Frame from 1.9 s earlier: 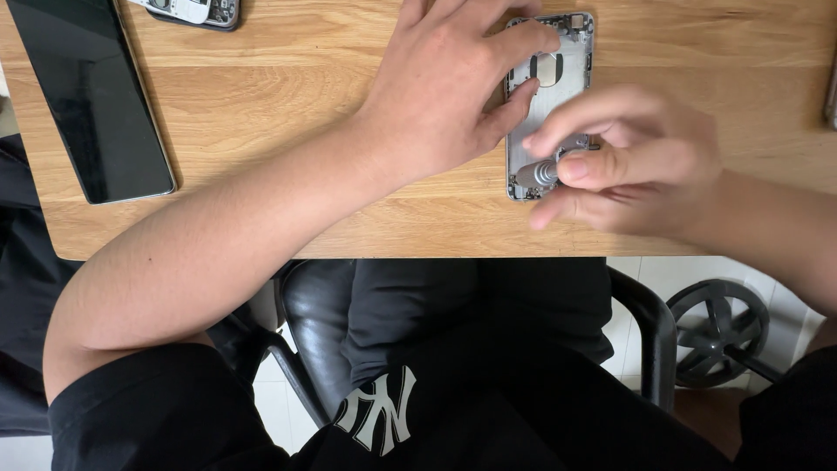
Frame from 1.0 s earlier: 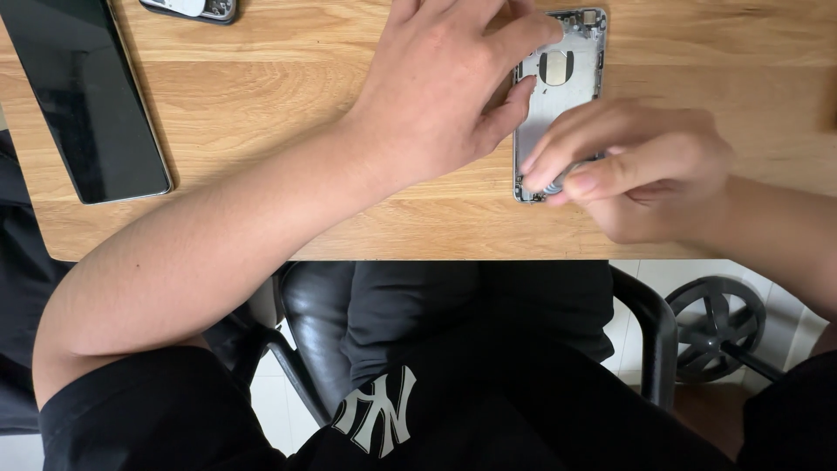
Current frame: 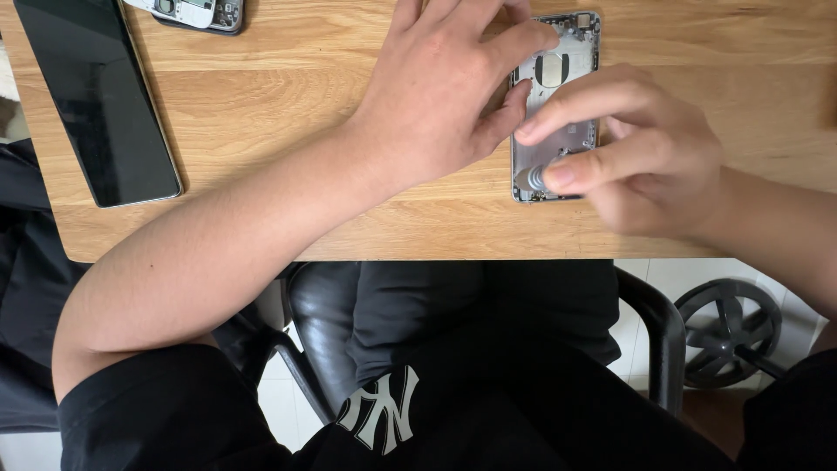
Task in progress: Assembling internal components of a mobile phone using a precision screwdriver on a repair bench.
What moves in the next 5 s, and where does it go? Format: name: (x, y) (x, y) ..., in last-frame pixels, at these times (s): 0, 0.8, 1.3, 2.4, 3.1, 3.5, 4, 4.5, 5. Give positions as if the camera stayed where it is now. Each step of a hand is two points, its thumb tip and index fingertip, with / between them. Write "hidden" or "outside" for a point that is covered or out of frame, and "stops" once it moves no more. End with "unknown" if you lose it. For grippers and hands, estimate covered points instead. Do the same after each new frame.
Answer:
gray precision screwdriver: (538, 178) (620, 25) (649, 18) (646, 58) (658, 40) (558, 163) (539, 171) (568, 187) (543, 181)
left hand: (517, 89)/(547, 46) (539, 86)/(554, 55) (557, 100)/(543, 91) (539, 111)/(549, 80) (568, 111)/(560, 103) (547, 95)/(563, 47) (532, 115)/(556, 43) (536, 114)/(561, 39) (539, 114)/(566, 41)
right hand: (564, 145)/(557, 180) (607, 44)/outside (603, 49)/outside (636, 99)/(663, 4) (628, 49)/(631, 44) (545, 191)/(569, 141) (535, 186)/(551, 163) (564, 211)/(565, 198) (539, 230)/(560, 184)

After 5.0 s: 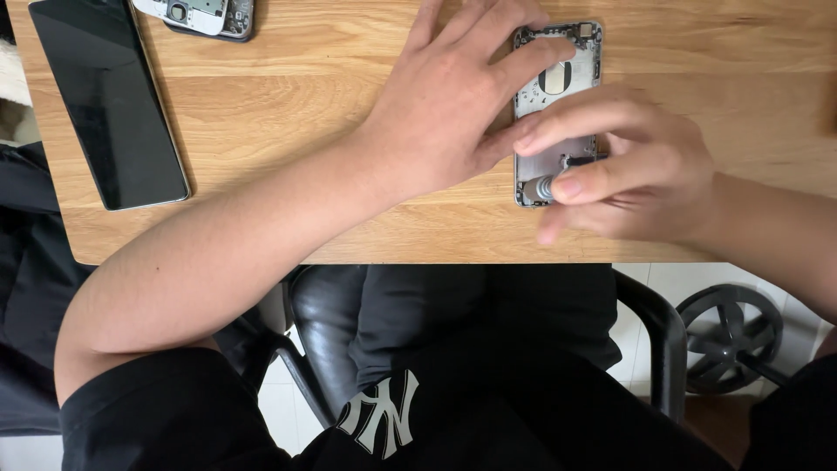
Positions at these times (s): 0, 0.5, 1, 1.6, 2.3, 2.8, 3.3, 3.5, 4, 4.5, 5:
gray precision screwdriver: (545, 188) (555, 184) (535, 176) (618, 45) (556, 168) (549, 179) (566, 197) (570, 198) (554, 195) (563, 196) (560, 199)
left hand: (541, 122)/(568, 51) (546, 122)/(566, 51) (539, 120)/(565, 53) (559, 132)/(556, 104) (527, 95)/(534, 89) (523, 103)/(542, 67) (522, 103)/(543, 70) (523, 103)/(542, 70) (522, 104)/(543, 65) stops
right hand: (541, 235)/(562, 191) (573, 153)/(582, 180) (522, 221)/(536, 167) (586, 76)/outside (536, 202)/(563, 146) (545, 187)/(558, 177) (576, 244)/(586, 210) (575, 212)/(579, 206) (571, 199)/(572, 204) (559, 206)/(584, 204) (601, 192)/(575, 210)

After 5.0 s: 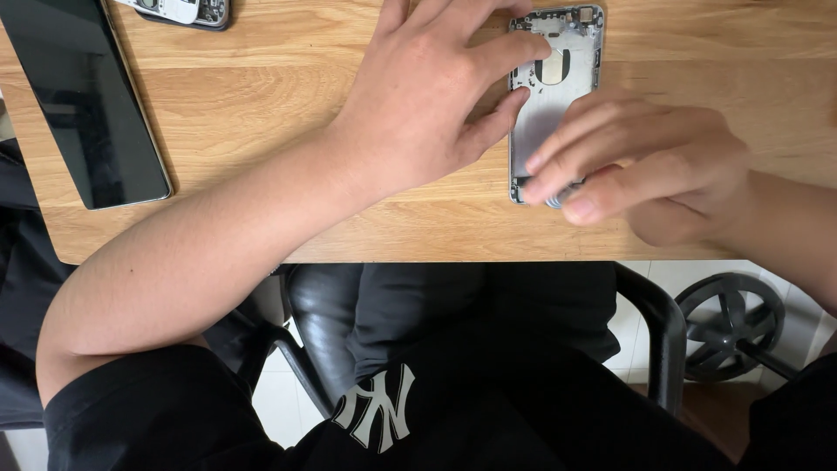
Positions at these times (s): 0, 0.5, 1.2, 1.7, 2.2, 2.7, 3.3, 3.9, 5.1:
gray precision screwdriver: (558, 198) (603, 102) (649, 21) (573, 181) (570, 182) (580, 197) (584, 192) (578, 184) (652, 31)
left hand: (519, 95)/(541, 49) (528, 102)/(549, 66) (551, 114)/(539, 111) (528, 120)/(544, 65) (525, 118)/(537, 65) (521, 118)/(539, 63) (525, 116)/(539, 62) (528, 118)/(537, 63) (557, 114)/(543, 104)
right hand: (601, 190)/(574, 209) (574, 138)/(630, 61) (619, 53)/outside (595, 173)/(592, 168) (575, 182)/(584, 184) (583, 225)/(592, 219) (597, 172)/(602, 195) (578, 186)/(600, 196) (625, 64)/outside

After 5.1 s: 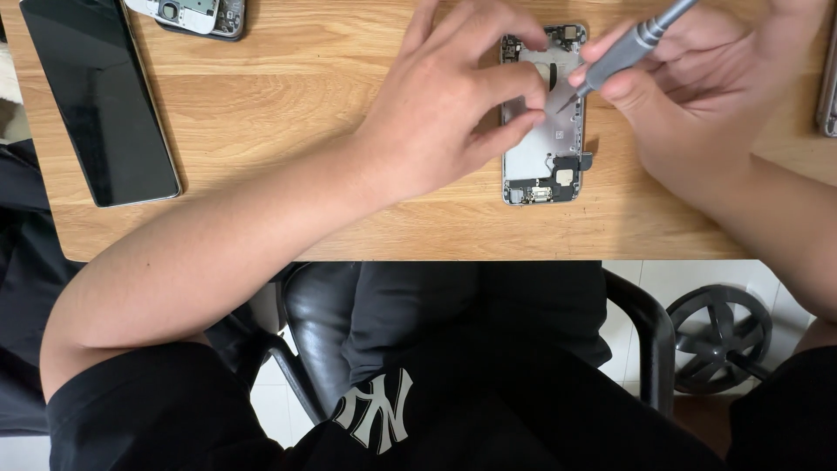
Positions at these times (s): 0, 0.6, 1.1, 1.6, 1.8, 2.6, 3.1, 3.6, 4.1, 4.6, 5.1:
gray precision screwdriver: (625, 51) (572, 179) (565, 184) (575, 194) (590, 199) (566, 187) (576, 186) (567, 181) (594, 95) (564, 162) (565, 161)
left hand: (542, 123)/(530, 114) (514, 121)/(528, 82) (511, 124)/(530, 83) (512, 125)/(532, 74) (511, 121)/(531, 73) (514, 121)/(526, 75) (513, 123)/(527, 77) (510, 124)/(522, 79) (523, 135)/(534, 100) (516, 144)/(525, 108) (515, 144)/(529, 107)
right hand: (603, 80)/outside (585, 186)/(589, 168) (571, 194)/(575, 177) (577, 239)/(587, 209) (599, 215)/(598, 216) (603, 152)/(587, 189) (574, 212)/(602, 187) (600, 211)/(591, 171) (568, 139)/(637, 43) (553, 192)/(562, 140) (555, 196)/(566, 136)

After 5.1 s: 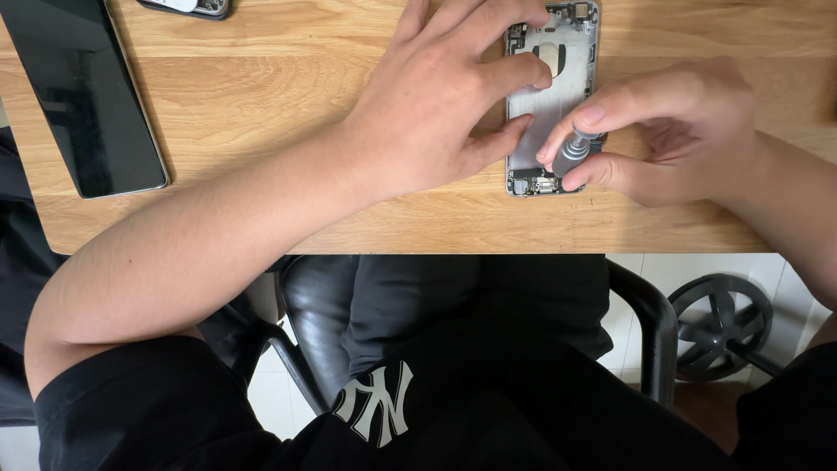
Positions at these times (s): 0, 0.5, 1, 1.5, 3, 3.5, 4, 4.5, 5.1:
gray precision screwdriver: (575, 148) (575, 162) (599, 122) (650, 49) (586, 188) (562, 192) (562, 192) (574, 196) (558, 191)
left hand: (522, 130)/(539, 89) (522, 127)/(537, 90) (532, 137)/(542, 113) (555, 119)/(549, 111) (526, 95)/(537, 51) stops
right hand: (563, 185)/(578, 120) (569, 190)/(584, 144) (580, 168)/(631, 84) (608, 79)/outside (593, 209)/(597, 205) (588, 180)/(577, 197) (557, 239)/(580, 203) (589, 170)/(596, 199) (578, 186)/(579, 198)

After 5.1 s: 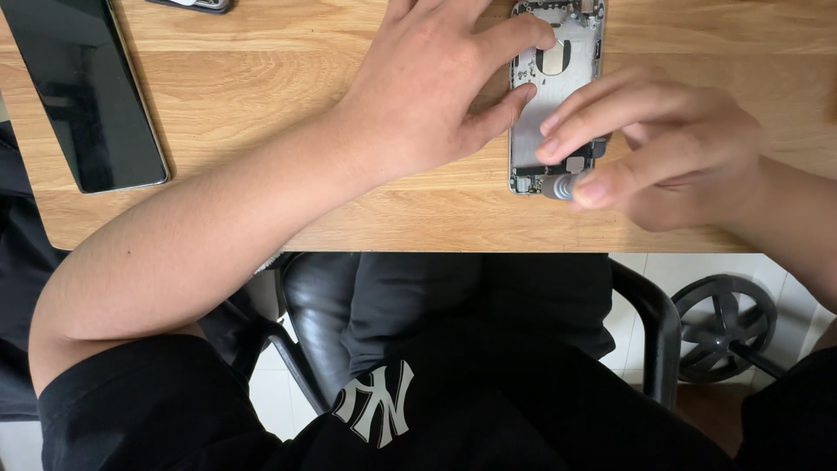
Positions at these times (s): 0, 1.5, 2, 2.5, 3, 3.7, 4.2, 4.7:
gray precision screwdriver: (564, 187) (657, 38) (592, 166) (585, 172) (608, 197) (593, 179) (594, 177) (592, 172)
left hand: (527, 93)/(541, 43) (550, 93)/(557, 84) (523, 105)/(547, 51) (525, 104)/(543, 55) (524, 102)/(544, 52) (524, 101)/(539, 54) (525, 106)/(543, 54) (524, 109)/(542, 55)
right hand: (583, 183)/(585, 195) (617, 69)/outside (604, 170)/(612, 142) (596, 179)/(600, 165) (625, 225)/(613, 223) (620, 176)/(624, 182) (601, 239)/(621, 181) (605, 155)/(617, 170)

